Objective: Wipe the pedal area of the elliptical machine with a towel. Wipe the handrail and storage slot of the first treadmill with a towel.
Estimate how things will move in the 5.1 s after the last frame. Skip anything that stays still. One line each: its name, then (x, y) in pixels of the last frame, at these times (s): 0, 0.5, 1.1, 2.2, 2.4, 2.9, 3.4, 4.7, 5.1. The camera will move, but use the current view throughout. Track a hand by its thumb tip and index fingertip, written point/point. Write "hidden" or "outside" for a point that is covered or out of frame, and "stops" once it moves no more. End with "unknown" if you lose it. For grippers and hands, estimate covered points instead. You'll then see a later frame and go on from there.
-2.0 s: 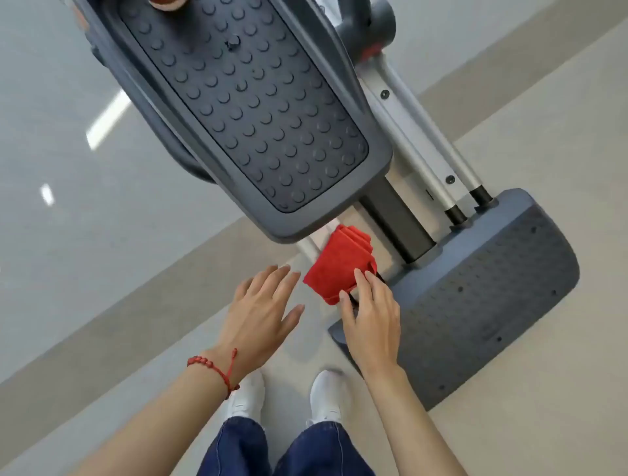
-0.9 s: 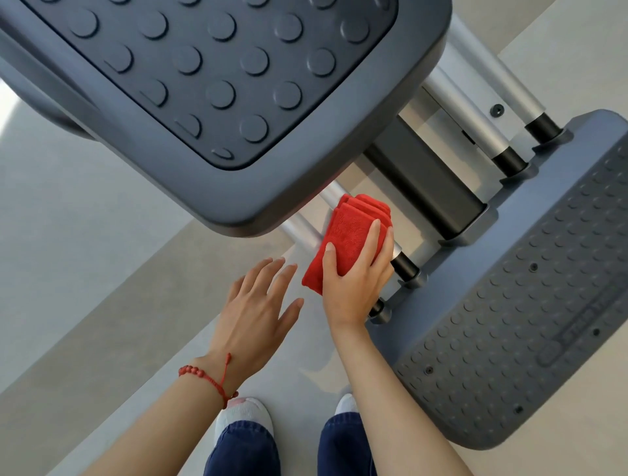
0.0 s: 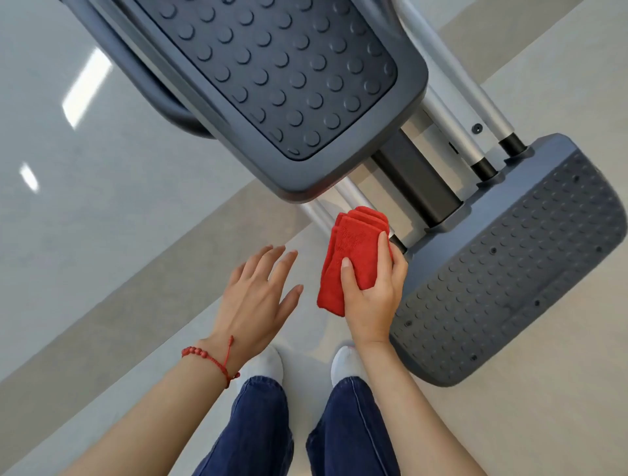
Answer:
folded red towel: (353, 258) (340, 318) hidden hidden hidden hidden hidden hidden hidden
left hand: (299, 282)/(288, 260) (191, 365)/(193, 289) unknown
right hand: (348, 257)/(383, 229) (327, 325)/(439, 230) unknown

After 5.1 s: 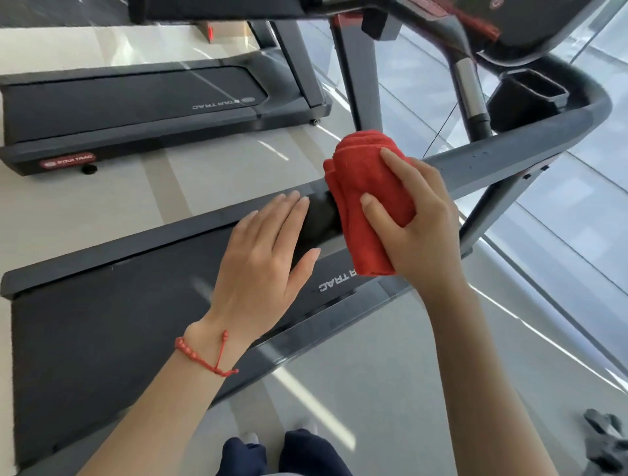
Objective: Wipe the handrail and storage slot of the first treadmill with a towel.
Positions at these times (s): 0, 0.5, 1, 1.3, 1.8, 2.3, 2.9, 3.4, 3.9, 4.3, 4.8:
folded red towel: (370, 199) (392, 188) (418, 178) (411, 179) (428, 173) (444, 169) (486, 155) (481, 161) (501, 153) (516, 146) (529, 146)
left hand: (312, 236)/(296, 196) (314, 229)/(300, 192) (338, 214)/(331, 185) (362, 192)/(353, 174) (367, 190)/(358, 173) (387, 191)/(378, 172) (410, 186)/(401, 171) (423, 178)/(409, 169) (453, 163)/(442, 153) (453, 161)/(442, 152) (497, 157)/(487, 145)
right hand: (365, 194)/(382, 149) (387, 179)/(400, 142) (418, 170)/(420, 138) (396, 177)/(407, 143) (424, 164)/(430, 138) (445, 161)/(447, 136) (487, 146)/(489, 124) (480, 157)/(477, 133) (500, 149)/(499, 125) (515, 142)/(516, 120) (529, 142)/(529, 122)

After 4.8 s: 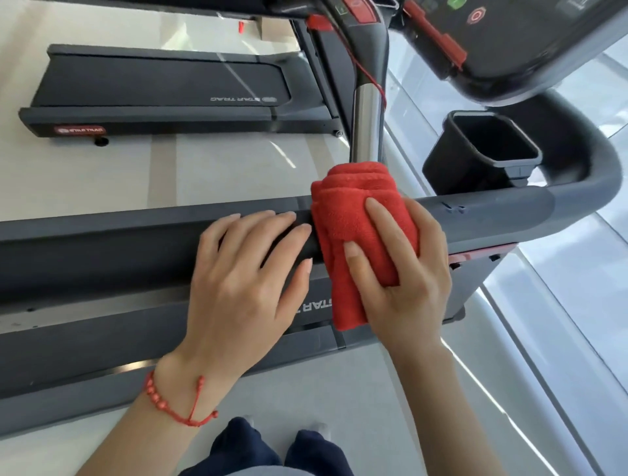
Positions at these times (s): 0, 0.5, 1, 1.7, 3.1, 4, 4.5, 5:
folded red towel: (361, 238) (441, 225) (501, 217) (510, 216) (509, 144) (552, 150) (557, 142) (540, 137)
left hand: (296, 245)/(294, 222) (311, 233)/(307, 216) (414, 233)/(411, 209) (430, 221)/(421, 204) (483, 196)/(465, 188) (504, 192)/(485, 186) stops
right hand: (357, 233)/(374, 199) (438, 220)/(457, 188) (496, 212)/(511, 185) (511, 213)/(526, 183) (505, 135)/(477, 113) (547, 146)/(521, 127) (554, 139)/(529, 118) (541, 129)/(515, 110)

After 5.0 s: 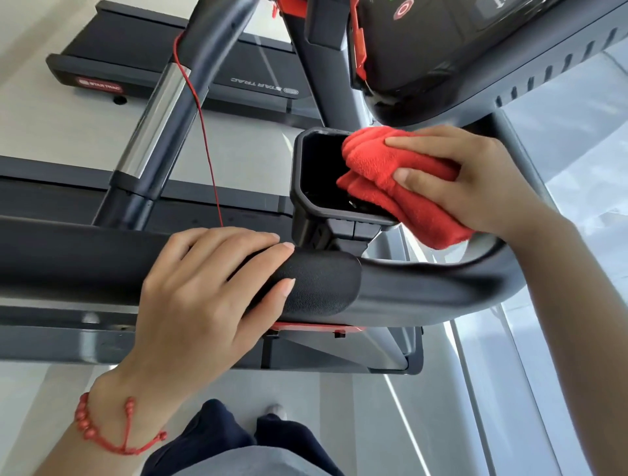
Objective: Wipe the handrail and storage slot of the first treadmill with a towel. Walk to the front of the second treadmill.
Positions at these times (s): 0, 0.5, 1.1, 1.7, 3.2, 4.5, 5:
folded red towel: (404, 184) (431, 230) (379, 353) outside outside outside hidden
left hand: (279, 256)/(280, 241) (281, 277)/(278, 248) (194, 373)/(190, 324) outside outside unknown
right hand: (396, 173)/(383, 139) (420, 219)/(407, 172) (370, 348)/(364, 268) outside outside outside unknown

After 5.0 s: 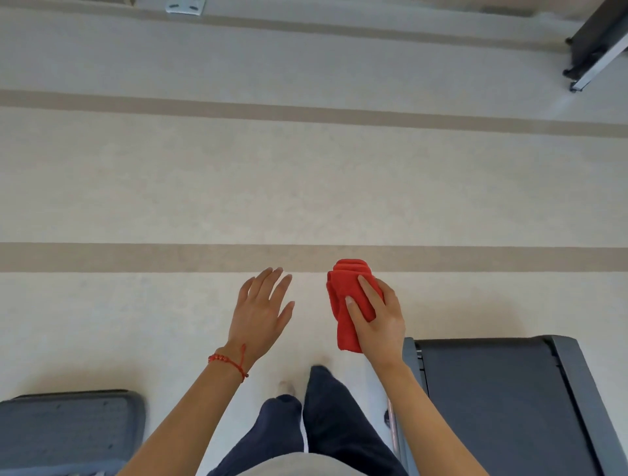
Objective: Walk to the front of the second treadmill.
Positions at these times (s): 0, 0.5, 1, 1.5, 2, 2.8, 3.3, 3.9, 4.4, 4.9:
folded red towel: (353, 301) (372, 189) (379, 130) (400, 111) (463, 140) (567, 159) outside outside outside outside
left hand: (293, 291)/(286, 280) (328, 178)/(319, 179) (345, 114)/(340, 120) (368, 95)/(367, 99) (443, 110)/(440, 118) (544, 130)/(546, 131) (604, 126)/(611, 126) outside outside outside
right hand: (350, 297)/(360, 275) (372, 183)/(376, 173) (380, 121)/(387, 119) (400, 105)/(414, 104) (464, 136)/(483, 136) (568, 157)/(591, 157) outside outside outside outside

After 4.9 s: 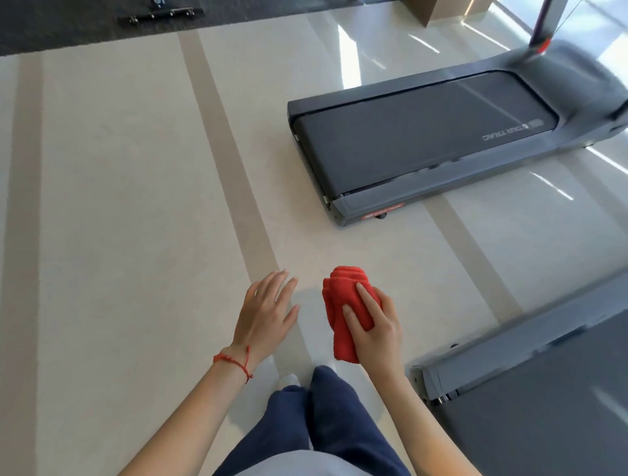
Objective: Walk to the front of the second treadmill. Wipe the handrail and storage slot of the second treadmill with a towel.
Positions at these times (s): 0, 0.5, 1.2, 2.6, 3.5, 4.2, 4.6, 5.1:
folded red towel: (349, 310) (401, 241) (475, 225) outside outside outside outside outside
left hand: (297, 300)/(291, 283) (343, 240)/(345, 217) (437, 187)/(444, 177) outside outside outside outside outside
right hand: (347, 307)/(358, 284) (399, 238)/(415, 221) (475, 219)/(500, 218) outside outside outside outside outside

